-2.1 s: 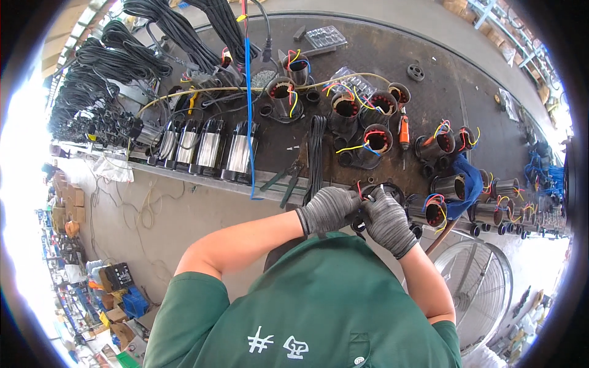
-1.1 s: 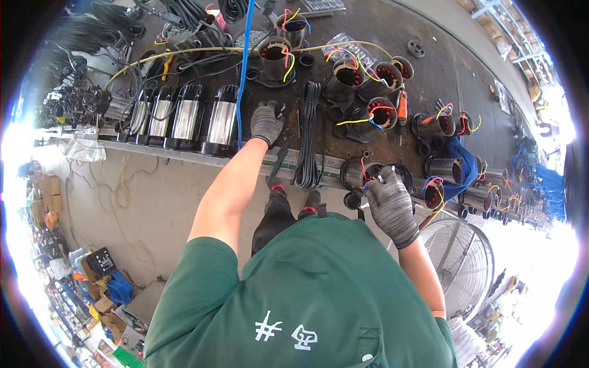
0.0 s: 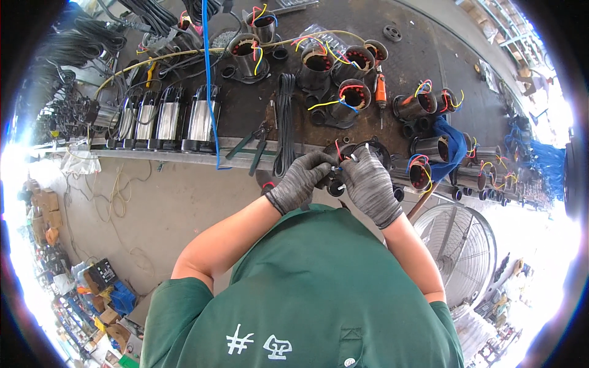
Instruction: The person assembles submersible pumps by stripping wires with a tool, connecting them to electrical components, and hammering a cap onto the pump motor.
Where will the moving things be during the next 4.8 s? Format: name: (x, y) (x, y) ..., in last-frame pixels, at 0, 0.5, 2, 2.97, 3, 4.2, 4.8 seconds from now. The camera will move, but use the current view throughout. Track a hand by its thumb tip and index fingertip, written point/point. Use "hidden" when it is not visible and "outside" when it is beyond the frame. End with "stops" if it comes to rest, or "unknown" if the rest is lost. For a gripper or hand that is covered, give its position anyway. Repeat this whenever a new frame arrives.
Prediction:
green-handled crimping pliers: (258, 138) (258, 138) (258, 138) (258, 138) (258, 138) (351, 164) (355, 162)
small white wire connector: (333, 168) (341, 159) hidden hidden hidden hidden hidden
left hand: (330, 168)/(333, 165) (336, 170)/(332, 161) (326, 171)/(332, 167) (279, 131)/(271, 109) (269, 148)/(257, 125) (338, 189)/(337, 146) (343, 191)/(344, 151)

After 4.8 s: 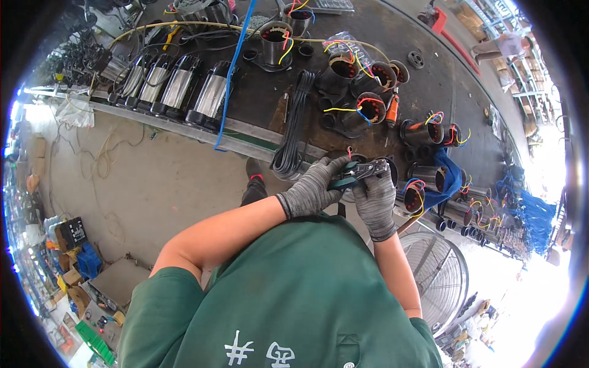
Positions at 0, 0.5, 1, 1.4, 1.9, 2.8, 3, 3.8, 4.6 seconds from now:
green-handled crimping pliers: (359, 172) (360, 170) (352, 165) (340, 156) (264, 133) (266, 125) stops
left hand: (339, 197)/(348, 159) (337, 189)/(347, 157) (333, 180)/(337, 164) (328, 168)/(326, 150) (263, 146)/(251, 119) (347, 179)/(349, 171) (342, 180)/(342, 173) (330, 150)/(340, 147) (337, 180)/(336, 170)
right hand: (355, 184)/(357, 170) (355, 181)/(358, 166) (349, 177)/(352, 162) (351, 175)/(352, 166) (359, 182)/(375, 147) (355, 185)/(359, 162) (354, 185)/(356, 171) stops

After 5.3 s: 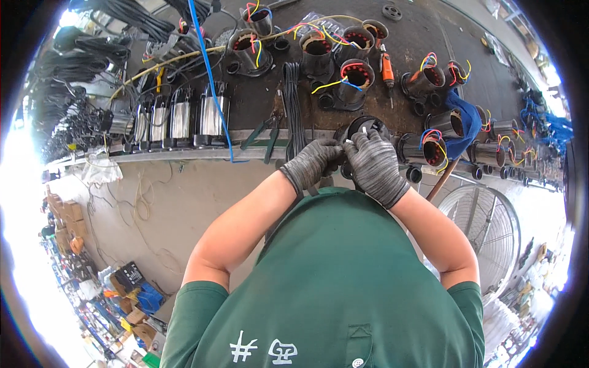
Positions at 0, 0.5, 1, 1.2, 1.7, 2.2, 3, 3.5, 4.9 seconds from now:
left hand: (346, 148)/(347, 149) (347, 155)/(344, 149) (348, 146)/(352, 147) (349, 145)/(354, 153) (357, 148)/(355, 155) (349, 154)/(347, 148) (352, 158)/(350, 152) (346, 144)/(349, 147) (352, 146)/(350, 157)

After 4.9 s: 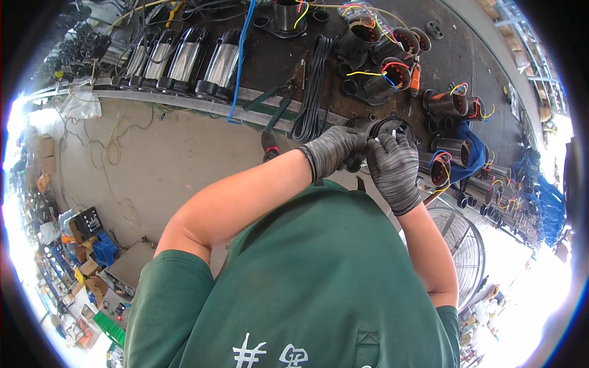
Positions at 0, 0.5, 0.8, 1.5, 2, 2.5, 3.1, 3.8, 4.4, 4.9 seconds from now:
left hand: (370, 142)/(364, 152) (366, 143)/(364, 147) (373, 151)/(367, 151) (334, 138)/(334, 132) (294, 67)/(304, 56) (302, 67)/(305, 56) (348, 146)/(350, 131) (352, 145)/(352, 127) (358, 145)/(361, 132) (359, 146)/(362, 135)

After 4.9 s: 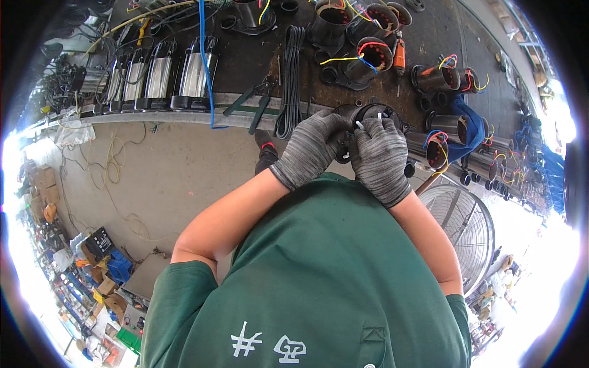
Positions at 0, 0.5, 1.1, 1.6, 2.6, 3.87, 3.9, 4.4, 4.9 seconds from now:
green-handled crimping pliers: (260, 93) (260, 93) (260, 93) (260, 93) (347, 135) (348, 139) (349, 140) (349, 136) (361, 133)
black pump cap with wires: (377, 121) (377, 121) (382, 122) (379, 122) (390, 113) (386, 112) (387, 112) (386, 113) (382, 116)
left hand: (345, 137)/(346, 125) (340, 139)/(342, 128) (345, 141)/(347, 130) (343, 140)/(341, 130) (349, 156)/(339, 112) (348, 156)/(337, 117) (346, 155)/(337, 117) (342, 143)/(344, 125) (342, 140)/(339, 117)

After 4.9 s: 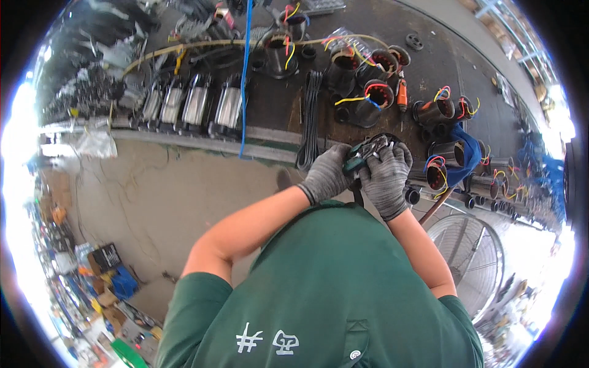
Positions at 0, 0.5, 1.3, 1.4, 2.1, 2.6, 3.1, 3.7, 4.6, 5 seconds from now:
green-handled crimping pliers: (365, 154) (282, 115) stops
bundled black power cord with plug: (310, 120) (310, 120) (313, 125) (316, 126) (311, 106) (309, 114) (311, 114) (311, 113) (314, 113) (312, 124)
blue and red lead with socket: (246, 60) (246, 60) (246, 60) (246, 60) (246, 60) (262, 8) (253, 49) (268, 170) (279, 173) (270, 179)
left hand: (353, 170)/(351, 150) (285, 137)/(273, 113) (296, 170)/(295, 164) (298, 180)/(302, 177) (276, 116)/(278, 103) unknown
right hand: (366, 167)/(370, 152) (383, 167)/(383, 158) (374, 184)/(374, 177) (339, 167)/(338, 153) (295, 151)/(295, 141) (314, 144)/(308, 135) (306, 142)/(304, 138) (284, 164)/(284, 157) (289, 165)/(290, 160) (317, 178)/(319, 164)

